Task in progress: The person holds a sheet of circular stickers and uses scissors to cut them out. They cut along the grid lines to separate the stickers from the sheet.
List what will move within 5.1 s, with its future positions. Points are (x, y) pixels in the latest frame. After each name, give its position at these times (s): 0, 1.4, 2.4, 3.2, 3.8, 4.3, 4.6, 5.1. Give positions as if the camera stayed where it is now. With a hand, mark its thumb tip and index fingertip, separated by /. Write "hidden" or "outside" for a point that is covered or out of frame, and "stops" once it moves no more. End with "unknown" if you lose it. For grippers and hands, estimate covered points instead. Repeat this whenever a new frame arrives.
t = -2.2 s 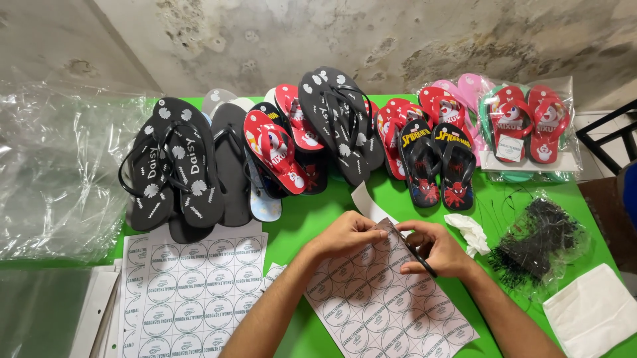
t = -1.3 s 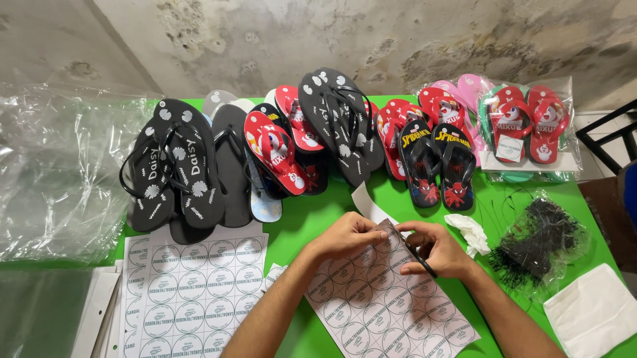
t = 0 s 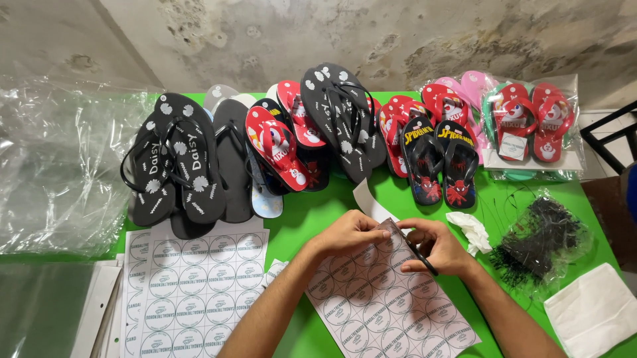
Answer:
black-handled scissors: (414, 250) (415, 249) (413, 249) (413, 248) (414, 249) (415, 247) (429, 241) (420, 246)
right hand: (400, 270)/(392, 228) (399, 271)/(391, 228) (399, 269)/(393, 229) (398, 269)/(391, 227) (399, 270)/(392, 228) (402, 268)/(397, 225) (415, 266)/(416, 193) (406, 263)/(402, 214)

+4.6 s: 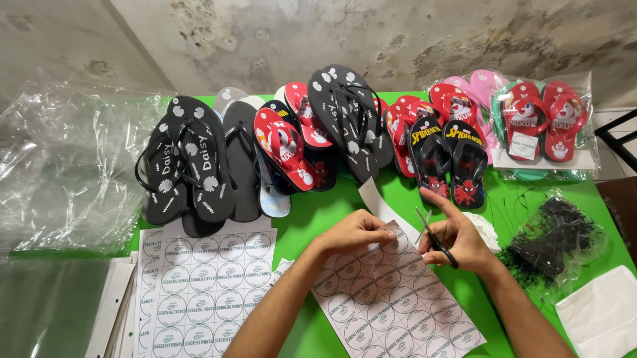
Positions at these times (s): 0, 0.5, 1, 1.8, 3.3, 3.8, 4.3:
sheet of circular stickers: (392, 302) (393, 303) (425, 296) (428, 285) hidden hidden (329, 267)
black-handled scissors: (435, 241) (427, 246) (465, 226) (484, 218) (469, 280) (429, 301) (415, 306)
left hand: (399, 237)/(380, 248) (398, 238)/(382, 249) (382, 215)/(383, 233) (393, 196)/(404, 203) unknown
right hand: (421, 266)/(422, 193) (412, 263)/(409, 214) (445, 245)/(451, 197) (469, 229)/(471, 185) (445, 278)/(466, 246) (406, 296)/(433, 270) (390, 303)/(414, 277)

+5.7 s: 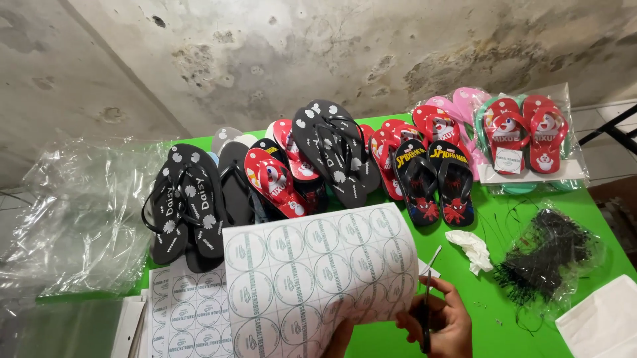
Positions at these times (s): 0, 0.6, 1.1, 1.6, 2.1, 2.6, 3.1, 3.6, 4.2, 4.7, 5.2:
sheet of circular stickers: (317, 273) (322, 213) (324, 203) (309, 194) (311, 194) (311, 194) (310, 194) (309, 194) (306, 193) (302, 184) (309, 186)
black-handled scissors: (426, 313) (403, 256) (409, 242) (401, 256) (391, 261) (391, 261) (391, 261) (391, 263) (391, 263) (386, 253) (393, 256)
left hand: (351, 319)/(337, 298) (352, 251)/(352, 258) (380, 239)/(387, 247) (375, 228)/(381, 238) (377, 230)/(376, 245) (378, 232)/(375, 249) (378, 231)/(375, 251) (378, 232)/(379, 244) (379, 223)/(373, 240) (375, 228)/(370, 236) (382, 227)/(375, 231)
right hand: (396, 316)/(419, 280) (383, 255)/(398, 233) (389, 241)/(408, 216) (381, 262)/(387, 248) (372, 271)/(377, 263) (372, 272)/(379, 264) (373, 273)/(379, 263) (372, 273)/(380, 257) (374, 275)/(383, 254) (368, 264)/(376, 247) (375, 268)/(382, 256)

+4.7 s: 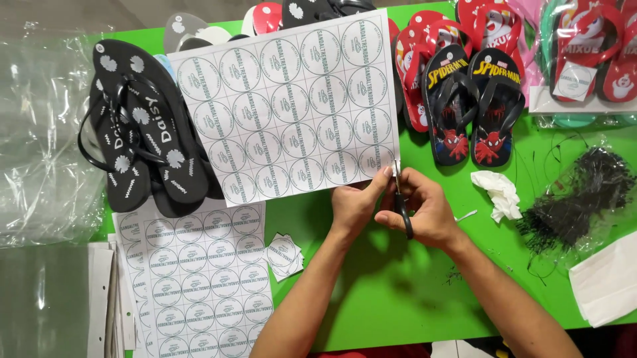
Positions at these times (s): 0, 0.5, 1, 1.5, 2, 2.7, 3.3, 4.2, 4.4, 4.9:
sheet of circular stickers: (295, 109) (305, 114) (303, 125) (304, 121) (303, 120) (304, 126) stops
left hand: (390, 172)/(380, 179) (401, 172)/(388, 174) (402, 177)/(390, 197) (407, 174)/(393, 194) (405, 166)/(390, 182) (407, 164)/(393, 175) (406, 172)/(391, 170) (403, 165)/(391, 171) (408, 167)/(392, 163) (404, 174)/(389, 161)
right hand: (378, 216)/(388, 194) (387, 221)/(394, 205) (388, 218)/(395, 203) (388, 216)/(400, 191) (389, 215)/(400, 189) (391, 216)/(402, 189) (392, 217)/(403, 191) (390, 219)/(408, 185) stops

